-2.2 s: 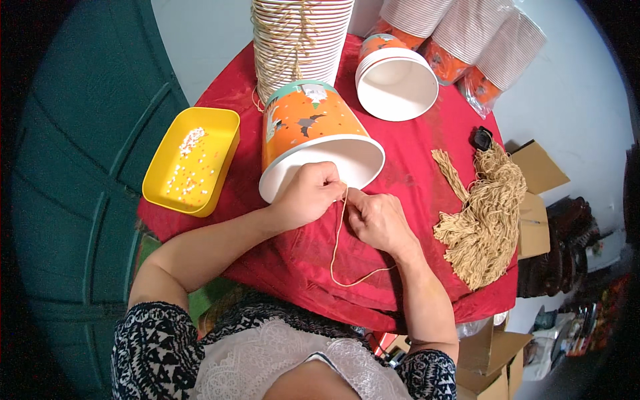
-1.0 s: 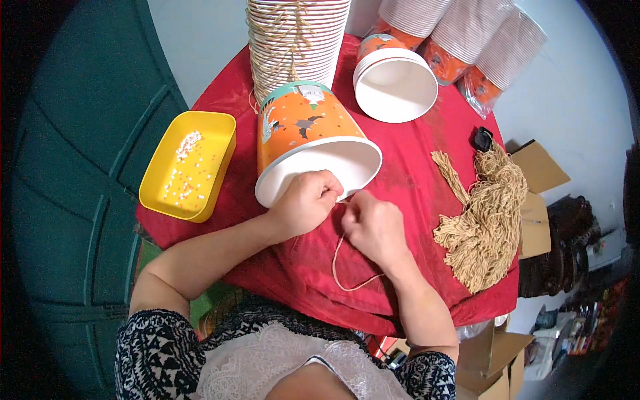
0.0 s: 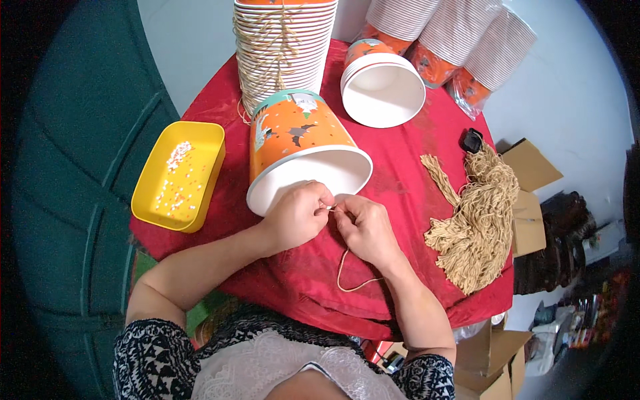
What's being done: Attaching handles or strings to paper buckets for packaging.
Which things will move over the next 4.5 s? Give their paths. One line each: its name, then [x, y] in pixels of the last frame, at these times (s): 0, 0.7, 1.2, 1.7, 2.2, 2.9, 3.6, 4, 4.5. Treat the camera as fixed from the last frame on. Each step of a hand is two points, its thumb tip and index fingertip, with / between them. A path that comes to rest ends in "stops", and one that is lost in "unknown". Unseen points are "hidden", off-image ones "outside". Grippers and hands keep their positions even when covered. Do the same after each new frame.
left hand: [323, 207]/[327, 204] [328, 201]/[324, 204] [333, 201]/[330, 204] [331, 198]/[328, 203] [330, 195]/[330, 201] [322, 204]/[323, 201] stops
right hand: [340, 214]/[341, 212] [367, 206]/[372, 215] [345, 207]/[352, 194] [342, 207]/[346, 200] [334, 206]/[340, 201] [337, 203]/[338, 204] [336, 203]/[338, 200] [333, 208]/[335, 204] [335, 210]/[332, 206]

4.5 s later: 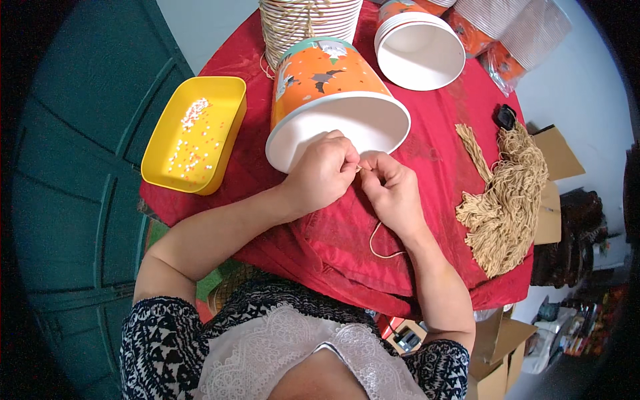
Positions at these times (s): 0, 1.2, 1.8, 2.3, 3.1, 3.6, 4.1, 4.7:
orange paper bucket: [333, 100] [335, 98] [328, 98] [332, 98] [348, 105] [354, 176] [343, 208] [355, 175]
single tan string: [371, 239] [371, 238] [371, 239] [370, 236] [378, 223] [405, 242] [400, 265] [441, 168]
left hand: [349, 165]/[345, 167] [345, 162]/[344, 165] [339, 153]/[337, 159] [337, 157]/[335, 161] [351, 219]/[341, 209] [315, 248]/[350, 230] [296, 255]/[297, 225] [300, 205]/[277, 171]
right hand: [365, 173]/[363, 168] [370, 172]/[367, 172] [371, 181]/[371, 180] [372, 169]/[374, 179] [395, 142]/[387, 152] [420, 153]/[425, 140] [406, 192]/[415, 186] [474, 229]/[477, 229]

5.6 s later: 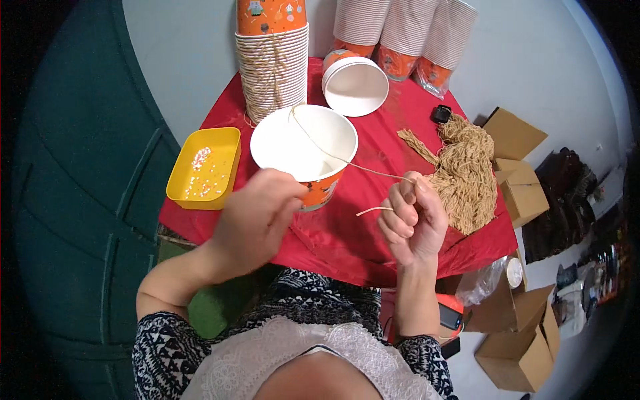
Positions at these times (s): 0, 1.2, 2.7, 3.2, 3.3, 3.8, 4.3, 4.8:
orange paper bucket: [304, 154] [304, 154] [304, 154] [307, 151] [307, 149] [304, 151] [301, 146] [301, 124]
single tan string: [350, 164] [331, 166] [320, 174] [332, 172] [332, 171] [330, 171] [314, 158] [325, 147]
left hand: [296, 203]/[301, 190] [320, 232]/[315, 228] [296, 158]/[289, 159] [313, 179]/[320, 180] [316, 182]/[320, 187] [312, 175]/[305, 177] [299, 161]/[296, 165] [309, 168]/[308, 166]
right hand: [422, 180]/[415, 203] [335, 232]/[336, 231] [327, 199]/[334, 203] [323, 192]/[330, 196] [323, 192]/[330, 196] [340, 193]/[347, 173] [336, 174]/[334, 166] [341, 165]/[342, 162]

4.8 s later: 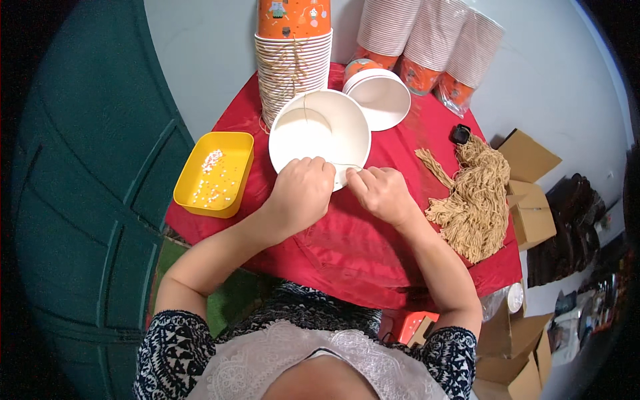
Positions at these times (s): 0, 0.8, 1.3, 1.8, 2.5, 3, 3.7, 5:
single tan string: [342, 164] [319, 163] [309, 164] [318, 169] [319, 187] [322, 188] [321, 183] [325, 182]
left hand: [323, 184]/[323, 182] [335, 194]/[330, 194] [333, 194]/[332, 198] [336, 201]/[333, 202] [335, 196]/[334, 198] [330, 202]/[332, 199] [340, 191]/[336, 191] [336, 191]/[339, 185]
right hand: [357, 183]/[358, 180] [354, 197]/[352, 192] [356, 197]/[353, 187] [359, 195]/[354, 183] [351, 193]/[352, 185] [342, 197]/[344, 190] [347, 192]/[351, 189] [349, 190]/[350, 185]

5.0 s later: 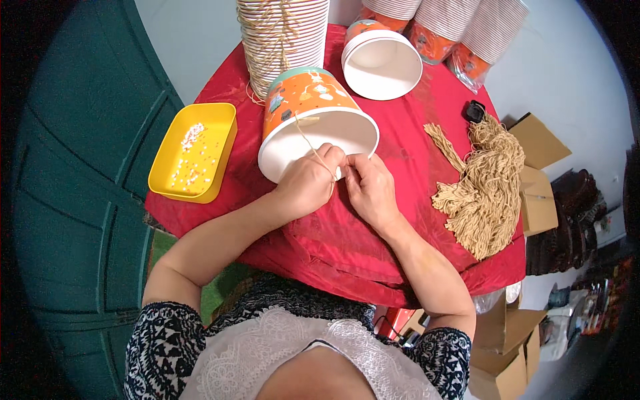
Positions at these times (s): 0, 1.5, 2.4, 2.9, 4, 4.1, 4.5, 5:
single tan string: [320, 158] [319, 156] [320, 156] [317, 153] [310, 143] [311, 144] [307, 140] [319, 147]
left hand: [333, 169]/[336, 162] [336, 170]/[331, 165] [334, 170]/[332, 165] [330, 165]/[330, 167] [334, 156]/[333, 164] [335, 154]/[335, 163] [336, 157]/[332, 169] [330, 177]/[332, 176]
right hand: [347, 168]/[349, 163] [347, 171]/[345, 164] [343, 172]/[345, 170] [345, 178]/[347, 177] [347, 188]/[343, 181] [349, 189]/[342, 178] [348, 190]/[345, 183] [344, 183]/[344, 183]

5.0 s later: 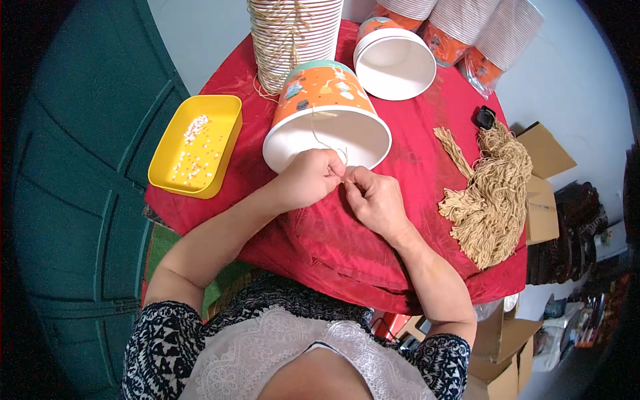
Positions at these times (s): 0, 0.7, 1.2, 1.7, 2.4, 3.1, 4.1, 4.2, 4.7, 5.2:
single tan string: [326, 145] [319, 147] [323, 145] [347, 168] [336, 177] [343, 171] stops
left hand: [336, 177]/[338, 176] [335, 177]/[334, 178] [337, 178]/[336, 176] [331, 173]/[330, 171] [334, 171]/[334, 171] [345, 172]/[345, 174] [351, 171]/[350, 174] [351, 171]/[350, 174] [351, 170]/[351, 172] [351, 174]/[351, 178]
right hand: [350, 184]/[350, 183] [354, 183]/[350, 164] [358, 178]/[366, 180] [357, 201]/[364, 201] [368, 169]/[368, 171] [353, 183]/[353, 174] [354, 182]/[359, 166] [354, 183]/[357, 168] [357, 184]/[363, 180] [357, 185]/[363, 174]

